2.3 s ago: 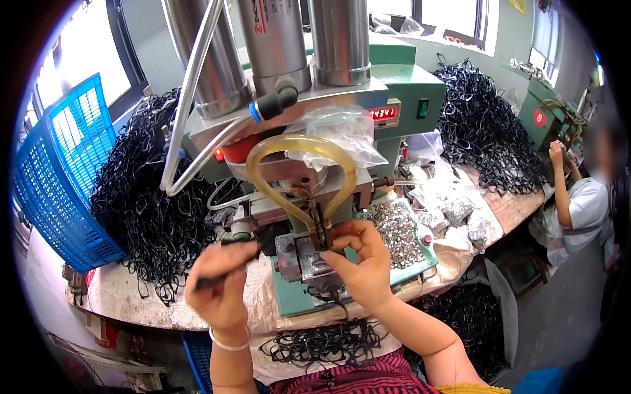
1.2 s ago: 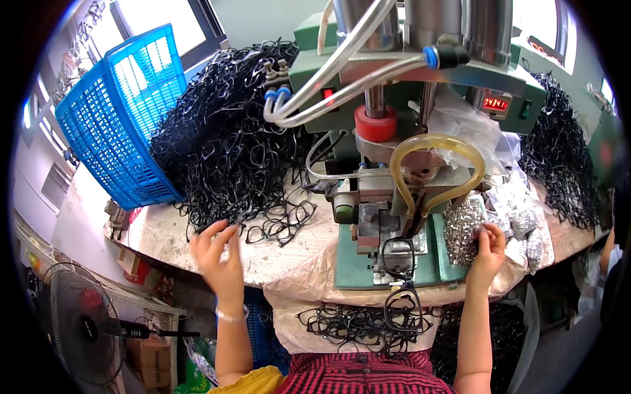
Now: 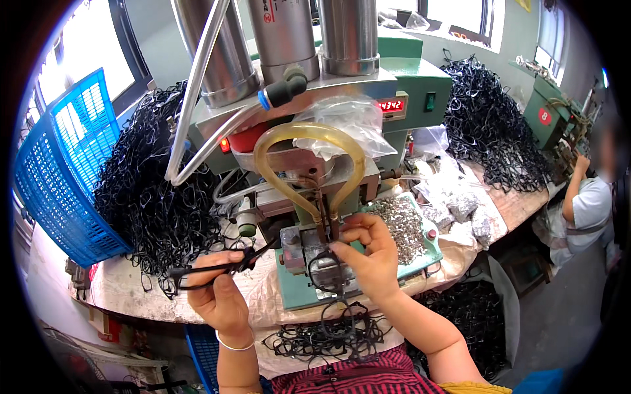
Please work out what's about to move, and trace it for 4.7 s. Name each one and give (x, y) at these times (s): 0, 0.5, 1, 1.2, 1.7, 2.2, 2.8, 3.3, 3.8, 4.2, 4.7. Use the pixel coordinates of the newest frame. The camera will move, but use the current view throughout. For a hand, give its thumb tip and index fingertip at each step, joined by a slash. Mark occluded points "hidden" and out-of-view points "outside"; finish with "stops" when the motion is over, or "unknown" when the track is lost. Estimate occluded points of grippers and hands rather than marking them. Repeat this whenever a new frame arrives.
black eyeglass frame: (217, 267) (329, 289) (333, 296) (333, 296) (333, 296) (333, 296) hidden hidden hidden hidden hidden
black eyeglass frame: hidden hidden (232, 253) (224, 257) (224, 254) (240, 278) (331, 293) stops
black eyeglass frame: hidden hidden hidden hidden hidden hidden hidden hidden hidden (221, 233) (228, 267)
left hand: (223, 269)/(224, 261) (331, 305)/(341, 297) (236, 281)/(230, 268) (226, 272)/(220, 271) (234, 259)/(228, 262) (229, 275)/(243, 277) (369, 331)/(336, 321) (309, 342)/(289, 326) (191, 209)/(187, 211) (227, 239)/(224, 236) (234, 264)/(233, 260)
right hand: (334, 247)/(346, 222) (395, 239)/(397, 230) (402, 227)/(402, 224) (401, 222)/(400, 218) (421, 246)/(422, 241) (338, 246)/(349, 220) (390, 241)/(393, 229) (403, 225)/(399, 216) (388, 218)/(385, 215) (420, 257)/(420, 250) (336, 246)/(346, 220)

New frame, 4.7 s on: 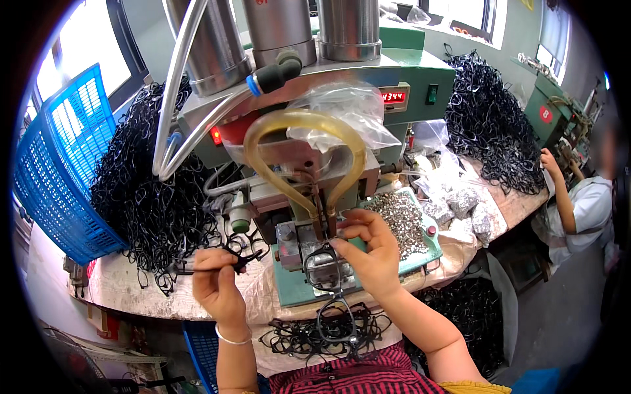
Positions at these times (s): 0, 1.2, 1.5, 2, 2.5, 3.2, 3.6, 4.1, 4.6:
black eyeglass frame: (225, 262) (330, 298) (330, 298) (330, 298) (330, 298) hidden hidden hidden hidden
black eyeglass frame: hidden (252, 240) (253, 236) (258, 257) (216, 263) (329, 291) stops
left hand: (231, 259)/(230, 255) (214, 277)/(210, 271) (243, 228)/(240, 227) (259, 252)/(252, 250) (194, 269)/(193, 264) (325, 309)/(340, 299) (203, 242)/(198, 236) (207, 249)/(205, 250) (229, 255)/(229, 252)
right hand: (336, 242)/(348, 216) (421, 227)/(423, 225) (388, 219)/(390, 214) (365, 248)/(375, 221) (332, 245)/(347, 209) (382, 234)/(381, 229) (400, 227)/(399, 222) (434, 254)/(435, 249) (340, 241)/(349, 224)

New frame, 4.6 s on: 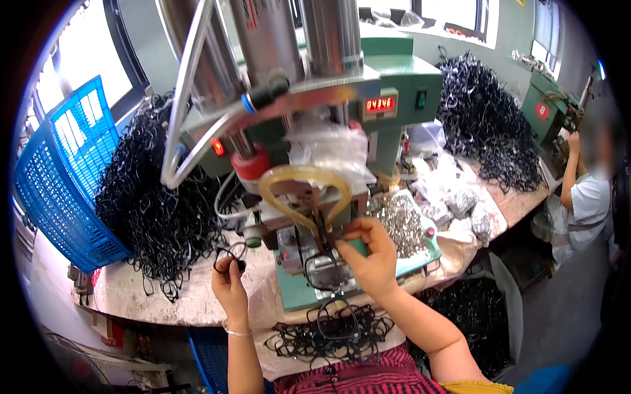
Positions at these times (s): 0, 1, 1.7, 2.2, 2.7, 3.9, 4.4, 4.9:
black eyeglass frame: (230, 258) (331, 292) (330, 297) (330, 297) hidden hidden hidden hidden
black eyeglass frame: hidden (236, 250) (241, 251) (223, 250) (245, 276) (332, 297) stops
left hand: (233, 263)/(233, 259) (332, 305)/(335, 297) (242, 264)/(236, 267) (234, 251)/(227, 252) (270, 292)/(257, 302) (195, 243)/(196, 239) (220, 253)/(222, 245) (182, 205)/(182, 198)
right hand: (339, 245)/(347, 229) (372, 220)/(372, 215) (398, 228)/(399, 223) (351, 240)/(352, 227) (330, 252)/(338, 224) (393, 217)/(391, 212) (400, 253)/(401, 249) (335, 244)/(348, 219)

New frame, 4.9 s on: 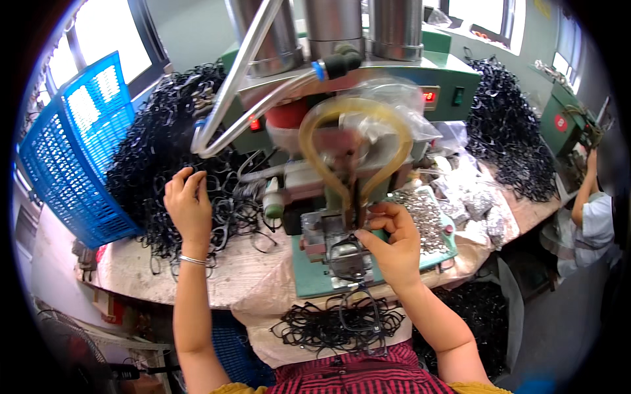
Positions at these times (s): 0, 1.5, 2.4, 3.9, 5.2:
left hand: (200, 182)/(200, 175) (332, 290)/(350, 301) (225, 223)/(225, 223) (337, 290)/(337, 280) (228, 230)/(241, 235)
right hand: (359, 232)/(373, 207) (416, 223)/(418, 218) (425, 230)/(425, 224) (413, 225)/(416, 220) (368, 230)/(373, 214)

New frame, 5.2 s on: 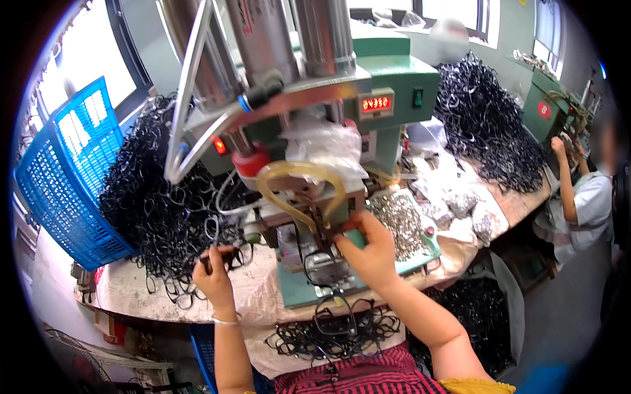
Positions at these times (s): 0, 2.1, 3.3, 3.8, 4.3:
black eyeglass frame: hidden hidden (255, 264) (326, 295) (325, 295)
right hand: (340, 240)/(344, 224) (380, 224)/(380, 217) (337, 255)/(342, 225) (372, 223)/(374, 221) (401, 219)/(401, 212)

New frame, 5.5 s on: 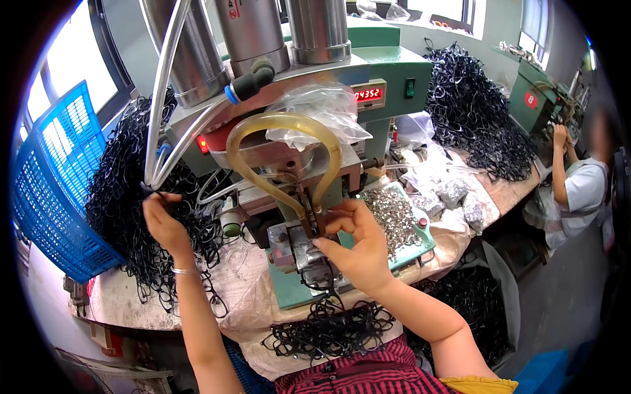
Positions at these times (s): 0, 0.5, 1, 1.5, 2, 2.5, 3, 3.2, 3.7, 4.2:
black eyeglass frame: (158, 194) (324, 299) (329, 291) (326, 291) (326, 291) (326, 291) hidden hidden hidden hidden
black eyeglass frame: hidden (196, 306) (196, 306) (196, 306) (217, 278) (237, 277) (316, 321) (326, 287) stops
left hand: (156, 201)/(170, 201) (316, 270)/(341, 298) (319, 271)/(362, 283) (246, 313)/(252, 316) (195, 259)/(200, 267) (217, 263)/(233, 268) (309, 277)/(323, 305) (333, 266)/(344, 294) (270, 312)/(272, 311) (214, 285)/(208, 289)
right hand: (322, 241)/(332, 206) (389, 226)/(393, 221) (384, 225)/(383, 221) (387, 219)/(387, 213) (389, 235)/(389, 229) (330, 239)/(340, 212) (354, 244)/(353, 223) (388, 231)/(390, 221) (404, 218)/(403, 214) (394, 215)/(396, 213)

